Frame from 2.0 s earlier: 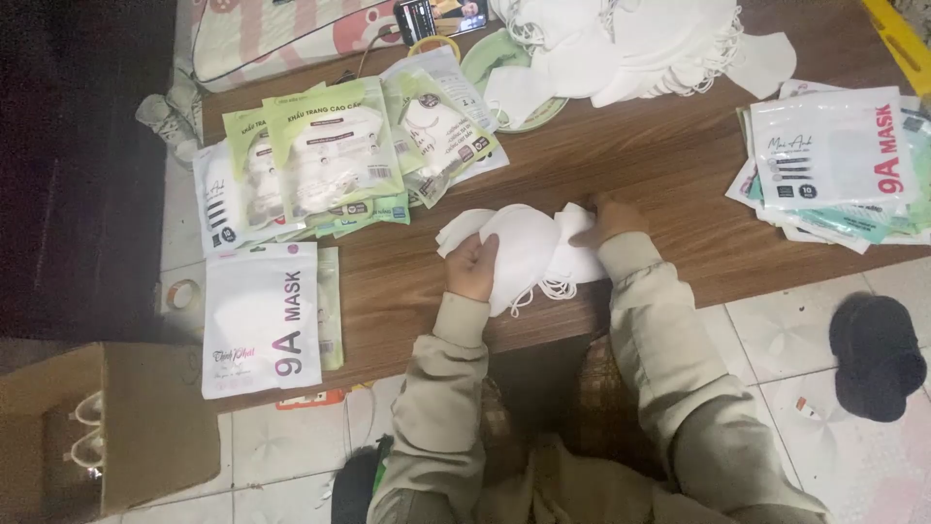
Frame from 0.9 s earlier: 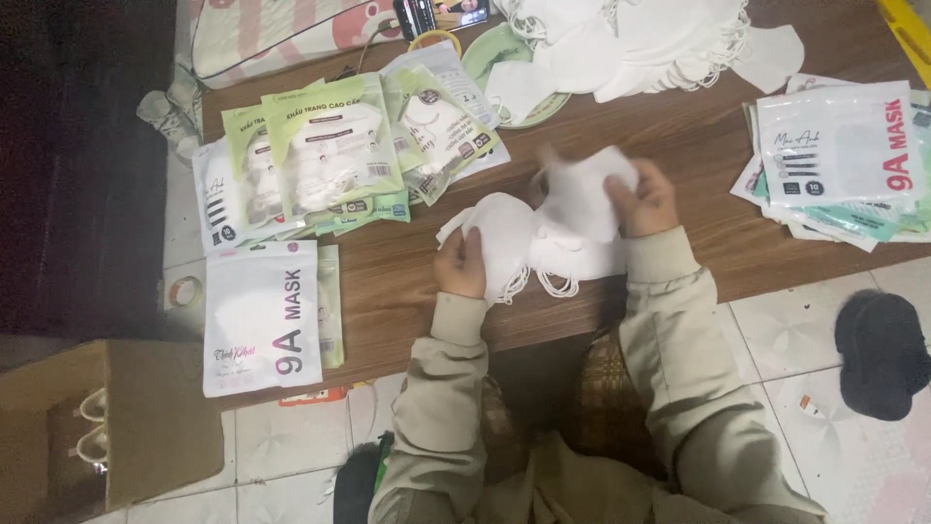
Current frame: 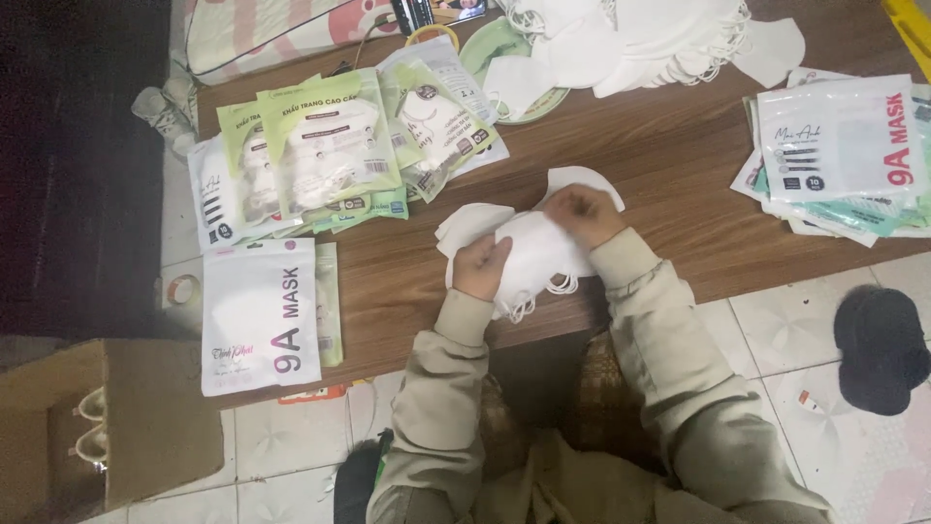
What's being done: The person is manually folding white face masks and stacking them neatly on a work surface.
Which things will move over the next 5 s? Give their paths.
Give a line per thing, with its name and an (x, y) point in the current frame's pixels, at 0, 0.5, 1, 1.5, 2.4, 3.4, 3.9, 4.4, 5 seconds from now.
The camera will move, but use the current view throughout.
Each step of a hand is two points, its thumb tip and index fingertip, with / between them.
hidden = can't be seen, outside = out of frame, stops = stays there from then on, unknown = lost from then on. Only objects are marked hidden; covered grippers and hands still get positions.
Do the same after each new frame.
stack of folded white masks: (524, 262) (518, 252) (518, 250) (520, 248) (518, 252) (507, 274) (518, 258) (511, 256) (505, 257)
white face mask: (582, 185) (582, 185) (582, 185) (573, 198) (580, 207) (537, 275) (533, 269) hidden hidden
white face mask: hidden hidden hidden hidden hidden hidden hidden (576, 251) (573, 205)
left hand: (505, 240)/(505, 236) (491, 232)/(495, 228) (493, 231)/(496, 227) (492, 230)/(494, 226) (494, 232)/(491, 229) (490, 237)/(496, 230) (506, 248)/(487, 214) (486, 250)/(495, 232) (481, 251)/(492, 240)
right hand: (544, 208)/(548, 203) (569, 215)/(598, 173) (571, 216)/(598, 175) (578, 191)/(602, 174) (590, 196)/(597, 182) (525, 250)/(522, 207) (523, 234)/(526, 220) (574, 238)/(597, 199) (596, 180)/(607, 173)

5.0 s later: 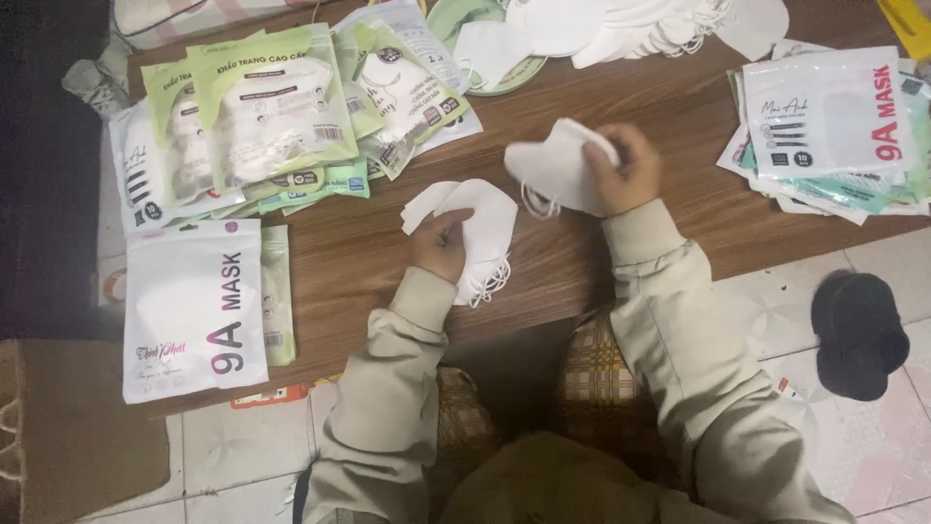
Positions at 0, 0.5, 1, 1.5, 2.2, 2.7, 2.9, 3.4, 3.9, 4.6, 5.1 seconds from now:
stack of folded white masks: (484, 233) (496, 245) (501, 255) (491, 234) (488, 232) (487, 246) (494, 247) (503, 249) (506, 245) (489, 244) (486, 243)
white face mask: (560, 169) (515, 237) (505, 253) hidden hidden hidden hidden hidden hidden hidden hidden
white face mask: hidden (575, 157) (575, 157) (571, 165) (574, 148) (518, 228) (517, 237) (514, 242) (514, 241) hidden hidden
left hand: (457, 226)/(470, 214) (468, 211)/(471, 206) (480, 226)/(482, 221) (464, 214)/(456, 208) (451, 214)/(460, 209) (461, 215)/(466, 209) (469, 219)/(473, 212) (483, 232)/(484, 223) (475, 219)/(474, 205) (434, 209)/(441, 213) (436, 210)/(446, 212)
right hand: (586, 141)/(598, 133) (525, 200)/(520, 180) (505, 211)/(498, 199) (586, 159)/(615, 135) (592, 149)/(604, 135) (527, 226)/(525, 199) (526, 233)/(523, 208) (512, 240)/(513, 220) (509, 226)/(509, 221) (491, 212)/(495, 194) (511, 215)/(519, 200)

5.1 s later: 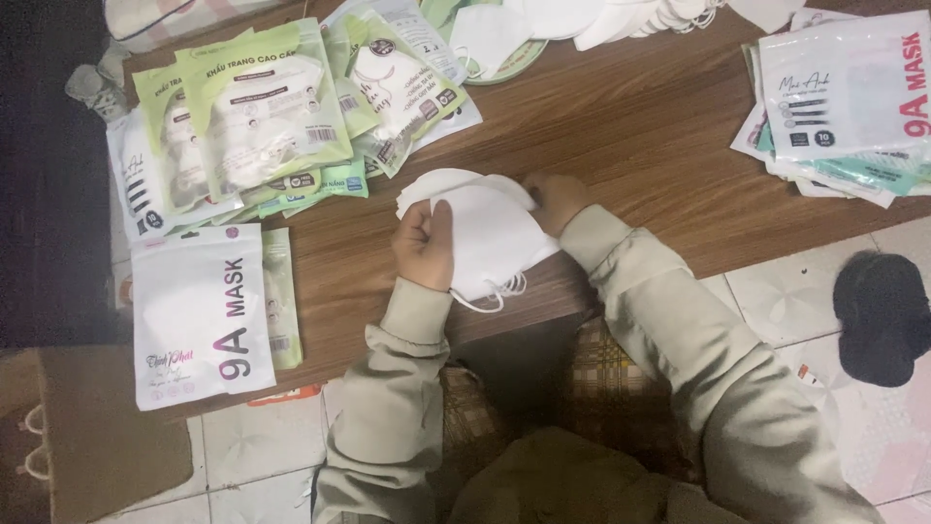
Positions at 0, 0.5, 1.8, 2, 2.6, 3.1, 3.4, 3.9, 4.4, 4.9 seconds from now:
stack of folded white masks: (489, 237) (489, 237) (486, 230) (474, 218) (498, 240) (494, 235) (496, 235) (499, 234) (494, 230) (492, 230)
white face mask: hidden (531, 211) (555, 142) (593, 119) (510, 241) (503, 232) (501, 232) (504, 231) hidden hidden
left hand: (435, 205)/(446, 206) (437, 207)/(447, 208) (432, 203)/(440, 202) (432, 208)/(434, 200) (466, 218)/(472, 210) (457, 214)/(461, 203) (455, 212)/(459, 201) (463, 216)/(444, 178) (453, 217)/(457, 195) (452, 217)/(462, 200)
right hand: (515, 206)/(523, 189) (524, 208)/(527, 185) (577, 130)/(591, 119) (637, 118)/(644, 105) (513, 211)/(513, 207) (513, 185)/(513, 168) (506, 193)/(490, 173) (519, 188)/(504, 178) (521, 195)/(527, 162) (516, 203)/(518, 174)

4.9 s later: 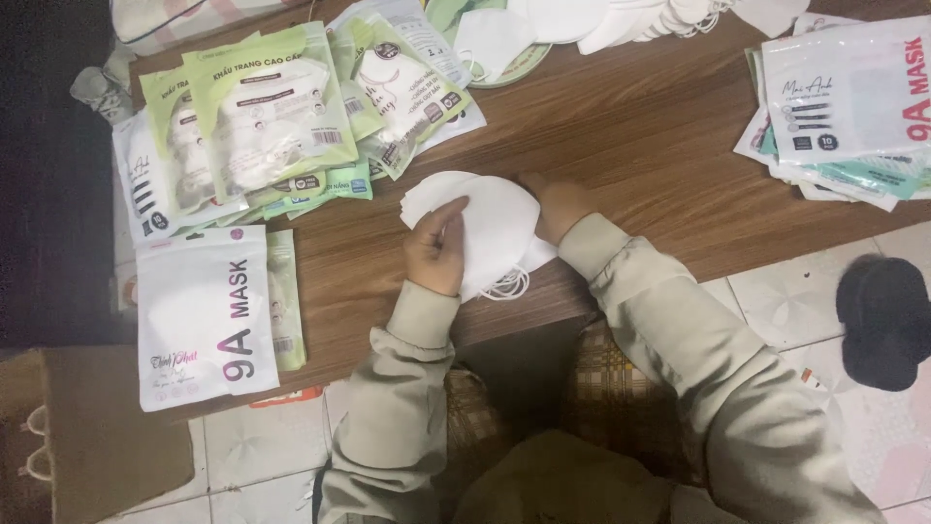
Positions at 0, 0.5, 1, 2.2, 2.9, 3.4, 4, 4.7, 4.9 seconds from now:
stack of folded white masks: (495, 231) (493, 230) (474, 228) (489, 239) (480, 234) (479, 242) (491, 248) (466, 232) (470, 229)
white face mask: hidden (536, 240) (550, 159) (491, 243) hidden hidden hidden hidden hidden
white face mask: hidden hidden hidden (538, 245) (536, 198) (526, 240) (500, 245) hidden hidden
left hand: (454, 219)/(465, 202) (452, 219)/(461, 202) (443, 211)/(446, 195) (440, 207)/(448, 202) (438, 216)/(439, 206) (444, 221)/(442, 209) (463, 221)/(464, 216) (418, 216)/(406, 202) (430, 221)/(417, 199)
right hand: (519, 205)/(521, 176) (519, 203)/(526, 190) (604, 121)/(607, 118) (516, 201)/(526, 172) (553, 172)/(557, 158) (547, 194)/(546, 184) (514, 196)/(506, 195) (503, 231)/(517, 190) (504, 229)/(517, 191)

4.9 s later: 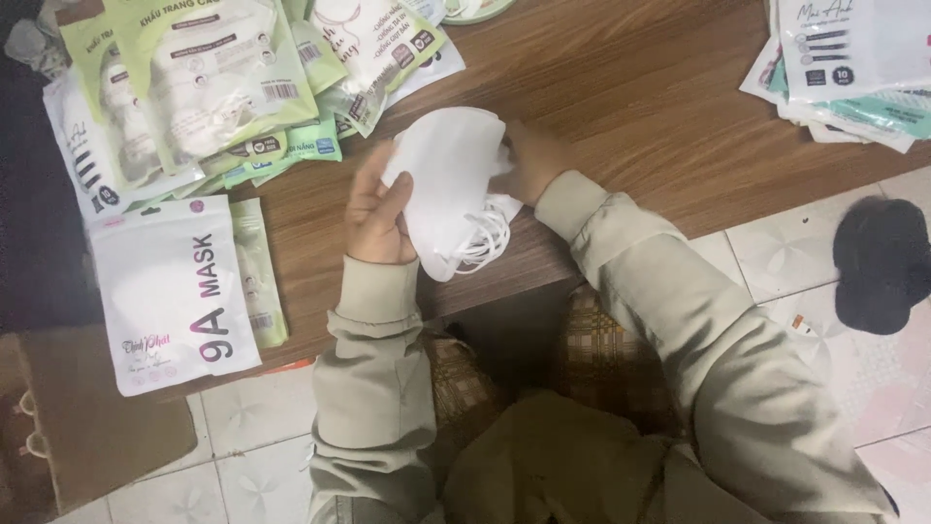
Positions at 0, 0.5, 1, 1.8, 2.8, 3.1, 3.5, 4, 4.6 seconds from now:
stack of folded white masks: (448, 182) (458, 180) (446, 178) (414, 173) (407, 170) (405, 167) (444, 189) (379, 159) (418, 167)
loose pile of white masks: (519, 199) (519, 199) (519, 199) (519, 199) (519, 199) (519, 199) (519, 199) (519, 199) (535, 136)
white face mask: hidden hidden hidden (501, 157) (523, 140) (541, 132) (488, 191) (382, 159) hidden
left hand: (403, 175)/(386, 149) (410, 178)/(410, 159) (402, 174)/(399, 157) (386, 170)/(384, 152) (379, 174)/(373, 155) (375, 173)/(367, 154) (397, 161)/(411, 156) (323, 153)/(329, 152) (356, 165)/(370, 160)
right hand: (488, 180)/(503, 134) (489, 167)/(498, 130) (504, 161)/(509, 131) (508, 151)/(531, 101) (544, 128)/(542, 87) (582, 96)/(570, 61) (495, 157)/(491, 130) (480, 125)/(473, 126) (453, 196)/(449, 165)

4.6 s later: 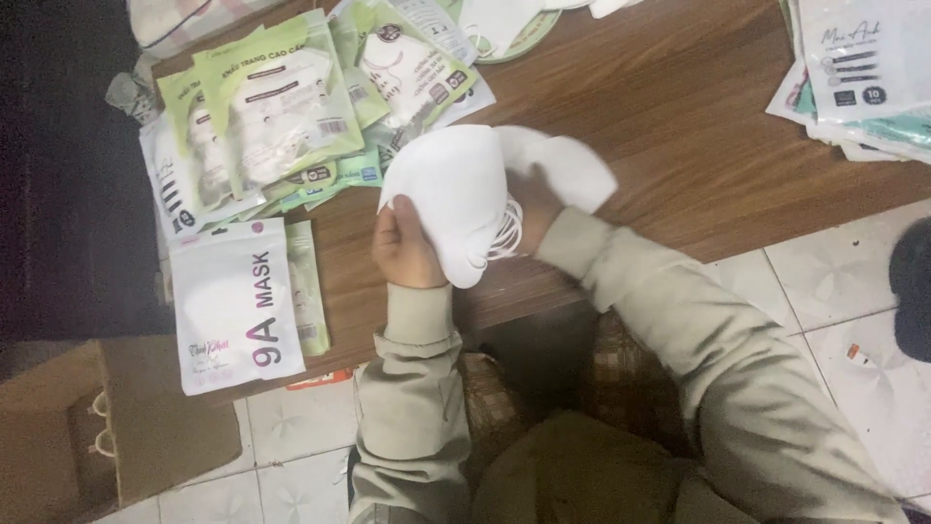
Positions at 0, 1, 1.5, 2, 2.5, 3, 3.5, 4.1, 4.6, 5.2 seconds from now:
stack of folded white masks: (451, 196) (471, 204) (471, 205) (474, 204) (474, 205) (483, 210) (506, 233) (503, 218) (500, 216) (471, 205)
loose pile of white masks: (553, 167) (644, 134) (662, 135) stops
white face mask: hidden (656, 156) (656, 160) (648, 164) (606, 154) (519, 217) (513, 234) (506, 218) hidden hidden
white face mask: hidden hidden hidden hidden hidden (681, 151) (681, 151) (681, 151) (630, 166) (531, 223)
left hand: (396, 195)/(409, 190) (419, 191)/(431, 190) (421, 193)/(432, 192) (422, 194)/(433, 192) (428, 198)/(436, 190) (459, 202)/(461, 196) (472, 206)/(479, 202) (465, 202)/(472, 199) (462, 201)/(469, 199) (451, 199)/(457, 192)
right hand: (484, 224)/(481, 196) (647, 132)/(718, 91) (660, 139)/(712, 105) (702, 127)/(696, 111) (643, 99)/(640, 84) (530, 170)/(528, 160) (502, 189)/(496, 182) (604, 126)/(608, 107) (645, 139)/(658, 95) (542, 170)/(543, 160)

